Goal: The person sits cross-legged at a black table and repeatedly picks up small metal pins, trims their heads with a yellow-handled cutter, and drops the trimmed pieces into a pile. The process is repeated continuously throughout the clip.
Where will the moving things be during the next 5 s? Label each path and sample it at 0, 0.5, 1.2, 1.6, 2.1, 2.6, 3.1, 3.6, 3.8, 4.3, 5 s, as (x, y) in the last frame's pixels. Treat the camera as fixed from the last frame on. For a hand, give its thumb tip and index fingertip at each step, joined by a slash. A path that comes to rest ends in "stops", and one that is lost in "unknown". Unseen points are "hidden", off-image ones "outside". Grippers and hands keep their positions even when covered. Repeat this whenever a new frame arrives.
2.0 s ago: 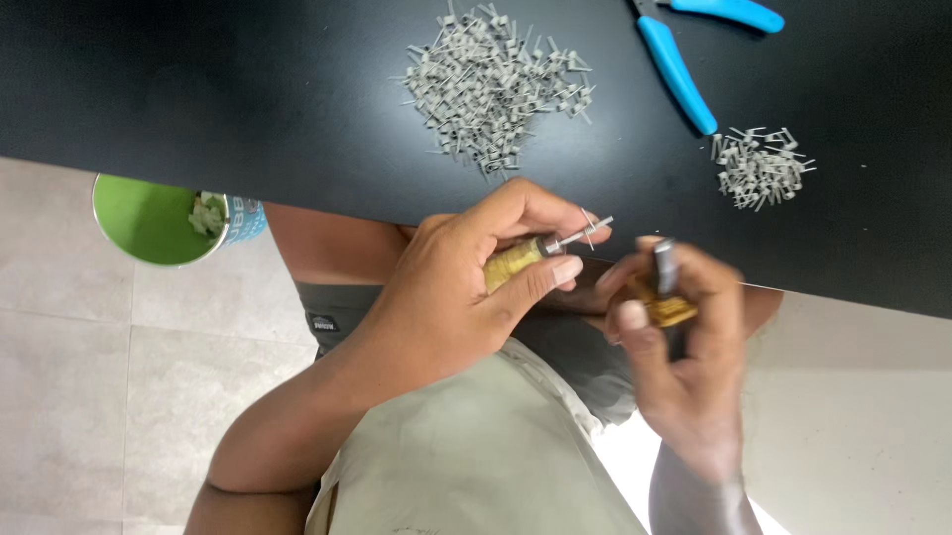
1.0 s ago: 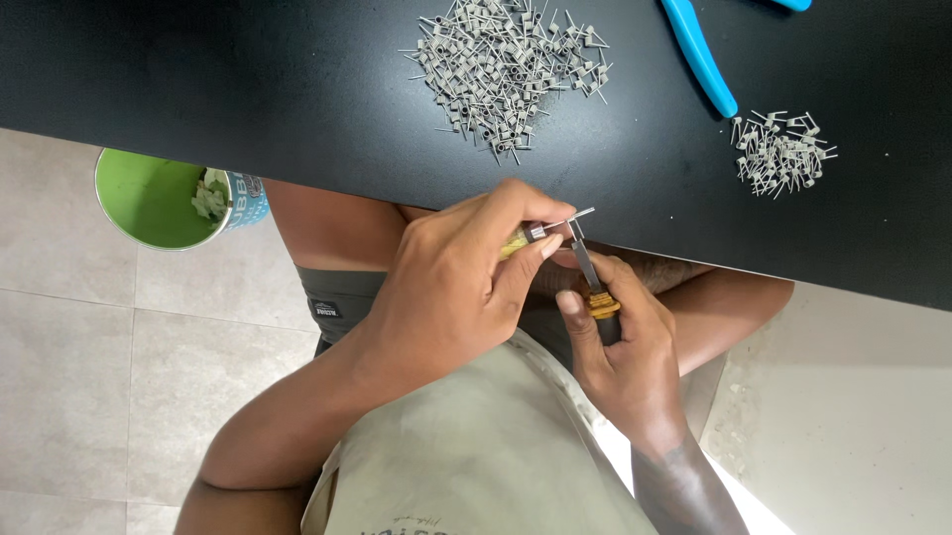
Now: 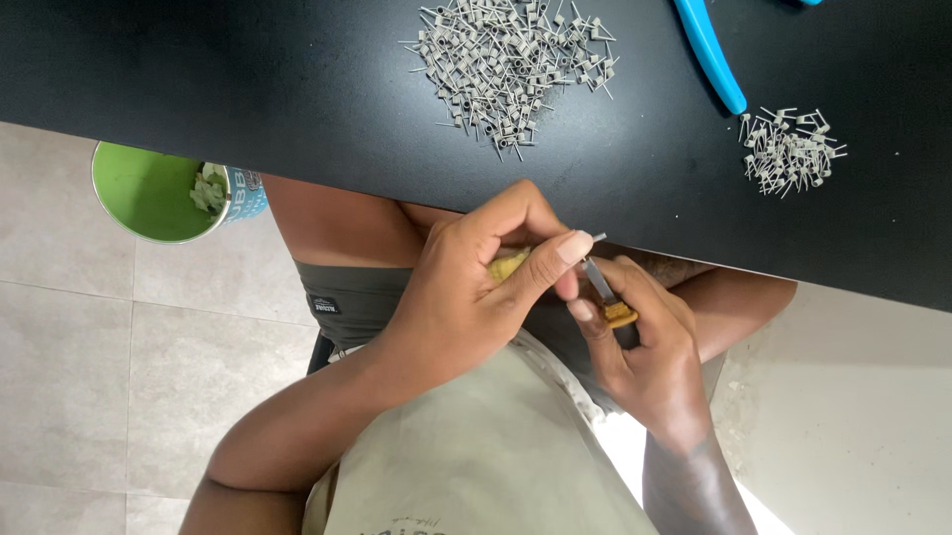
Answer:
yellow-handled pliers: (614, 306) (616, 327) (654, 380) (740, 319) (635, 307) (641, 302) (658, 310) (656, 312) (662, 309) (669, 311) (626, 330)
yellow-handled metal rod tool: (527, 260) (520, 271) (547, 421) (551, 356) (557, 265) (546, 250) (565, 288) (568, 286) (572, 286) (584, 259) (551, 275)
small metal coil pin: (585, 245) (582, 259) (563, 416) (582, 342) (610, 235) (605, 231) (607, 257) (602, 254) (605, 244) (604, 251) (561, 281)
left hand: (580, 242)/(559, 265) (575, 255)/(568, 287) (566, 408)/(519, 423) (631, 319)/(637, 364) (598, 237)/(600, 257) (593, 232)/(581, 275) (596, 231)/(594, 310) (597, 236)/(589, 311) (567, 243)/(598, 248) (588, 266)/(585, 249) (533, 270)/(553, 269)
right hand: (579, 297)/(575, 275) (584, 317)/(582, 282) (648, 351)/(590, 329) (679, 305)/(668, 272) (604, 290)/(602, 253) (603, 282)/(600, 257) (629, 284)/(615, 266) (626, 287)/(611, 265) (633, 281)/(618, 257) (694, 272)/(635, 249) (672, 293)/(611, 251)

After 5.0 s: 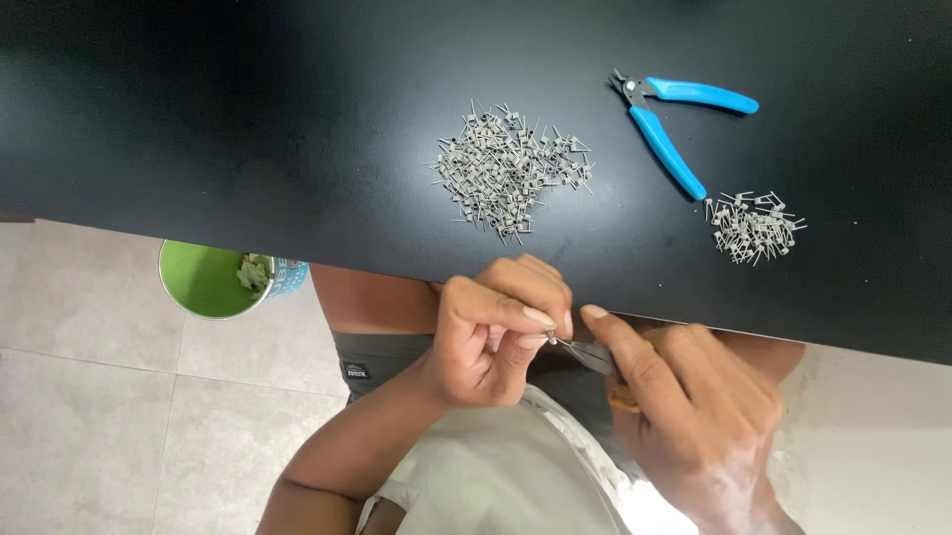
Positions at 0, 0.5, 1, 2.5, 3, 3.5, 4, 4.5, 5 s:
yellow-handled pliers: (617, 380) (622, 373) (618, 373) (588, 421) (589, 436) (650, 419) (582, 370) stops
yellow-handled metal rod tool: (543, 333) (540, 360) (542, 365) (515, 387) (500, 444) (516, 371) (528, 315) (521, 326) (522, 320)
small metal coil pin: (550, 337) (547, 364) (549, 369) (523, 389) (504, 449) (549, 351) (566, 312) (555, 314) (553, 312)
left hand: (529, 330)/(543, 328) (528, 350)/(540, 359) (527, 354)/(540, 360) (504, 368)/(509, 380) (499, 434)/(506, 426) (548, 339)/(537, 357) (580, 297)/(550, 324) (563, 301)/(540, 319) (560, 303)/(543, 318)
right hand: (655, 347)/(598, 313) (652, 329)/(584, 306) (623, 331)/(577, 313) (606, 374)/(563, 352) (585, 395)/(564, 384) (642, 385)/(626, 358) (556, 381)/(552, 341) (544, 376)/(544, 332) (551, 372)/(553, 336)

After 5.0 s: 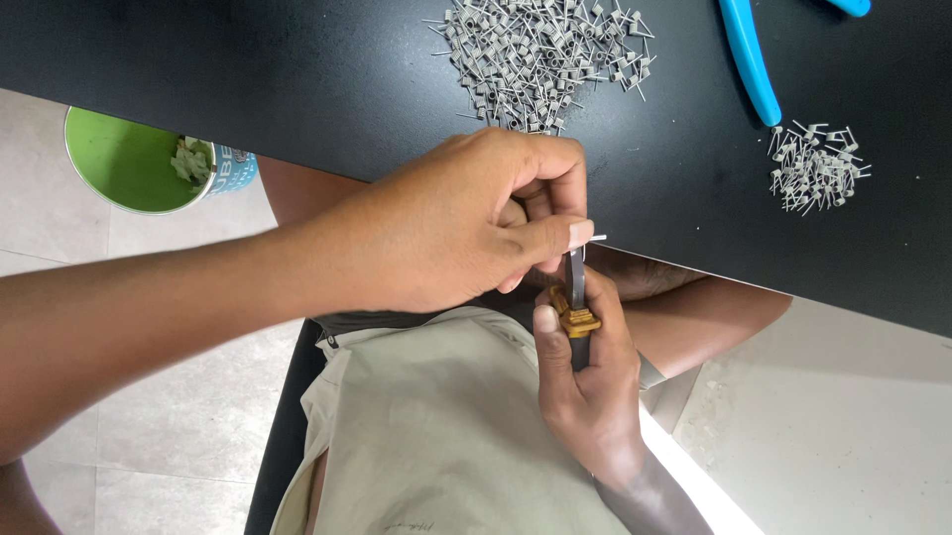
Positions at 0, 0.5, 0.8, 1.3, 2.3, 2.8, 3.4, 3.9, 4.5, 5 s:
yellow-handled pliers: (577, 312) (578, 317) (615, 322) (834, 325) (655, 113) (769, 208) (797, 312) (805, 311) (610, 301) (610, 299)
yellow-handled metal rod tool: (535, 250) (522, 253) (543, 252) (682, 164) (540, 391) (573, 298) (610, 279) (585, 256) (545, 247) (548, 233)
small metal coil pin: (579, 244) (565, 252) (581, 257) (678, 174) hidden hidden hidden hidden hidden hidden
small metal coil pin: hidden hidden hidden hidden hidden hidden (707, 259) (667, 229) (604, 229) (597, 221)
left hand: (588, 233)/(564, 250) (579, 241)/(544, 256) (591, 247)/(565, 264) (674, 150)/(644, 140) (583, 412)/(551, 421) (599, 311)/(636, 298) (654, 310)/(699, 246) (630, 276)/(652, 222) (584, 249)/(580, 242) (574, 242)/(585, 214)
right hand: (550, 311)/(555, 269) (544, 316)/(545, 267) (583, 328)/(588, 275) (796, 318)/(810, 264) (622, 79)/(648, 73) (722, 130)/(711, 136) (700, 262)/(721, 268) (745, 291)/(838, 266) (578, 295)/(582, 249) (575, 290)/(570, 253)

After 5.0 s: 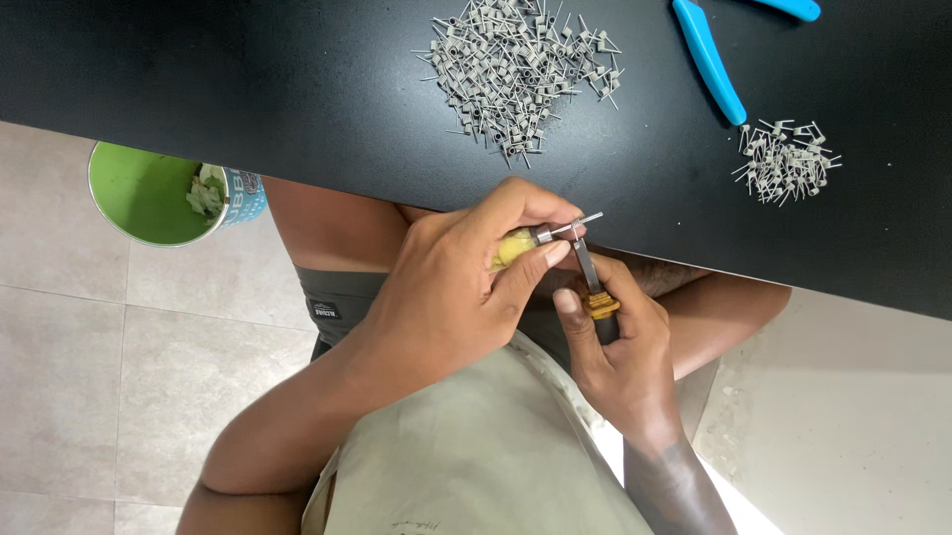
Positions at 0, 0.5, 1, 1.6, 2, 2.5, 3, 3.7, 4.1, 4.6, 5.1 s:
yellow-handled pliers: (599, 299) (602, 298) (617, 308) (621, 322) (626, 325) (697, 401) (680, 374) (633, 310) (642, 305) (663, 315) (664, 319)
yellow-handled metal rod tool: (533, 238) (538, 240) (541, 253) (527, 273) (527, 265) (586, 433) (562, 427) (555, 268) (553, 255) (573, 294) (581, 290)
small metal coil pin: (576, 224) (577, 224) (587, 238) (593, 260) (591, 255) (593, 443) (582, 414) (608, 242) (608, 236) (616, 263) (616, 260)
left hand: (556, 244)/(564, 219) (553, 236)/(566, 228) (566, 257)/(570, 246) (590, 251)/(558, 294) (589, 247)/(574, 291) (592, 422)/(578, 482) (576, 405)/(552, 491) (594, 240)/(592, 267) (598, 236)/(582, 277) (608, 238)/(596, 302) (614, 241)/(594, 302)
right hand: (565, 291)/(560, 258) (570, 291)/(566, 259) (580, 296)/(574, 267) (586, 308)/(586, 280) (594, 311)/(592, 280) (672, 390)/(623, 350) (668, 340)/(620, 320) (604, 292)/(595, 257) (606, 290)/(602, 260) (628, 294)/(622, 274) (635, 293)/(619, 273)

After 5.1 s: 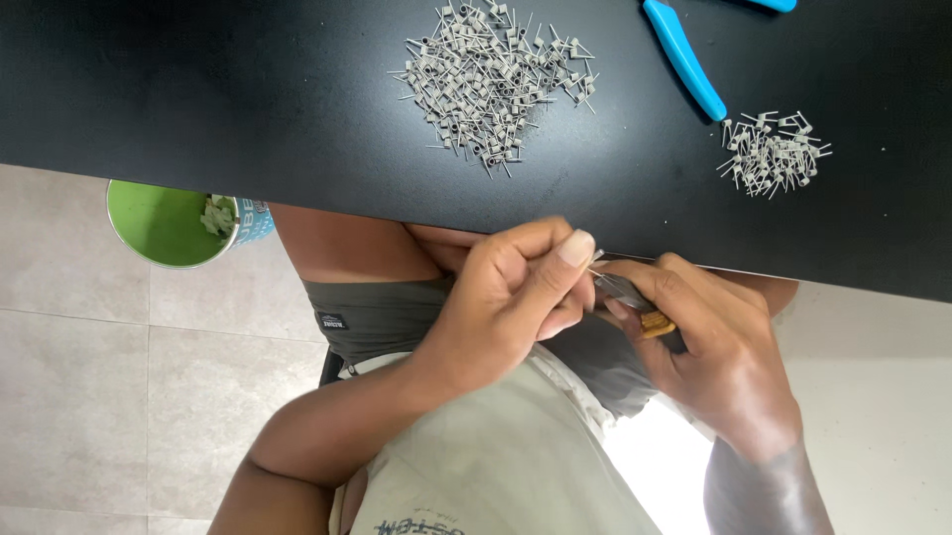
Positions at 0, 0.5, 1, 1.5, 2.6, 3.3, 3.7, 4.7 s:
yellow-handled pliers: (652, 317) (652, 299) (645, 318) (613, 340) (616, 339) (612, 341) (627, 349) (581, 373)
yellow-handled metal rod tool: (558, 293) (564, 267) (561, 272) (521, 295) (525, 336) (524, 339) (523, 341) (514, 348)
small metal coil pin: (591, 262) (578, 243) (567, 273) (531, 297) (530, 341) (528, 347) stops
left hand: (585, 243)/(574, 303) (561, 265)/(573, 246) (548, 273)/(545, 266) (508, 296)/(508, 285) (510, 322)/(528, 334) (510, 326)/(526, 339) (514, 324)/(530, 338) (505, 336)/(509, 341)
right hand: (622, 292)/(604, 273) (627, 277)/(617, 259) (617, 300)/(622, 250) (647, 312)/(589, 263) (625, 286)/(580, 269) (599, 298)/(571, 271) (631, 331)/(591, 282) (579, 334)/(551, 299)

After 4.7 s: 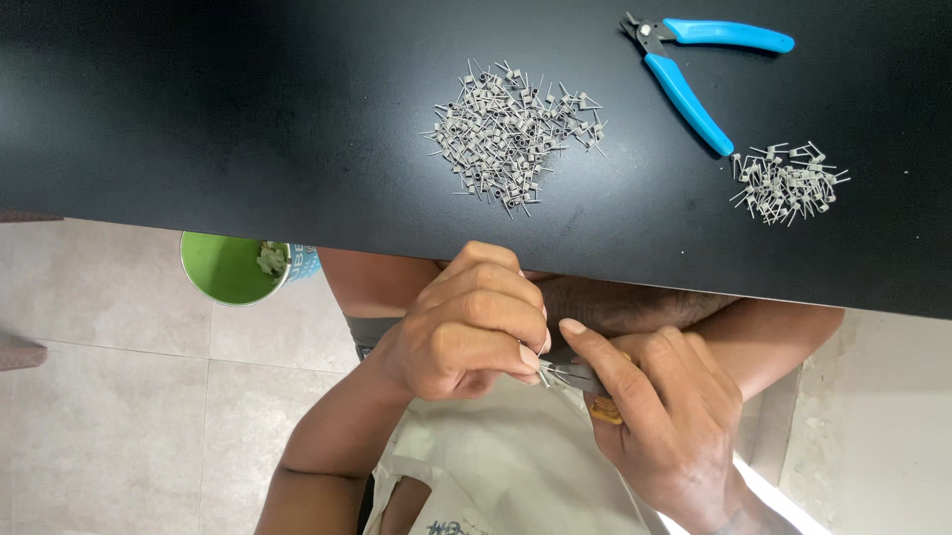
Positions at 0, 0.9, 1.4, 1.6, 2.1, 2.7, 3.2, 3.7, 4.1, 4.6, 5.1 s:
yellow-handled pliers: (604, 395) (608, 419) (708, 405) (625, 379) (589, 360) (582, 364) (581, 374) (751, 354) (850, 323) (731, 209) (631, 196)
yellow-handled metal rod tool: (535, 369) (515, 434) (519, 295) (521, 295) (524, 320) (516, 318) (508, 328) (658, 269) (587, 327) (554, 397) (556, 403)
small metal coil pin: (543, 369) (520, 439) (570, 292) (582, 281) (580, 306) (570, 308) (560, 317) (666, 278) (732, 209) hidden hidden
left hand: (527, 358)/(531, 362) (524, 418)/(518, 418) (557, 281)/(550, 302) (575, 267)/(544, 296) (569, 291)/(550, 316) (557, 302)/(532, 318) (550, 309)/(521, 329) (643, 245)/(642, 282) (646, 333)/(624, 357) (596, 408)/(578, 433) (597, 414)/(581, 443)
right hand: (601, 358)/(572, 324) (597, 370)/(576, 367) (665, 373)/(665, 347) (588, 381)/(586, 338) (559, 368)/(563, 324) (553, 365)/(553, 341) (548, 372)/(545, 335) (714, 353)/(715, 303) (773, 269)/(811, 296) (714, 165)/(693, 155) (598, 178)/(618, 176)

